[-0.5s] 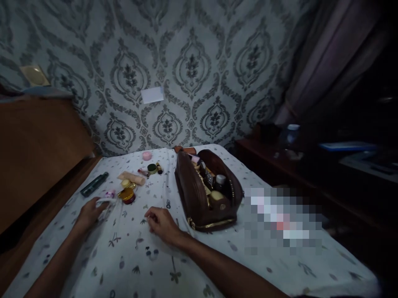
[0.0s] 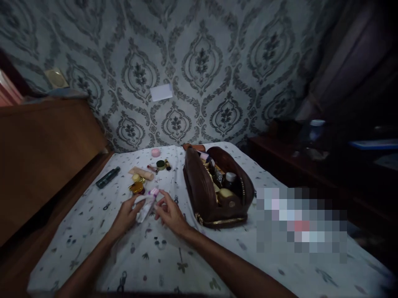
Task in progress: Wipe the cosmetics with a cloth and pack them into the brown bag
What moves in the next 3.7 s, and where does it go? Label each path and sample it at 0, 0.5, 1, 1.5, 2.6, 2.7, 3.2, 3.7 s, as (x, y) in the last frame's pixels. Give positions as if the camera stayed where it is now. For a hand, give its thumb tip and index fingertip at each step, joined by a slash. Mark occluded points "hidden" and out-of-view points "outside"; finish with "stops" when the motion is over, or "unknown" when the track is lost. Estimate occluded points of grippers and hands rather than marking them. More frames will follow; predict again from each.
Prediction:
dark green bottle: (108, 177) (108, 177) (107, 176) (148, 208) (144, 217) (145, 218) stops
small white cloth: (141, 199) (142, 195) (141, 203) (140, 214) hidden hidden hidden hidden
left hand: (144, 200)/(146, 200) (134, 198)/(138, 192) (111, 181)/(107, 180) (139, 214)/(146, 204) (161, 212)/(157, 214) (158, 212)/(154, 215) (139, 205)/(138, 217) (140, 197)/(134, 207)
right hand: (153, 206)/(156, 192) (156, 205)/(157, 193) (155, 214)/(150, 206) (156, 203)/(156, 196) (161, 221)/(160, 216) stops

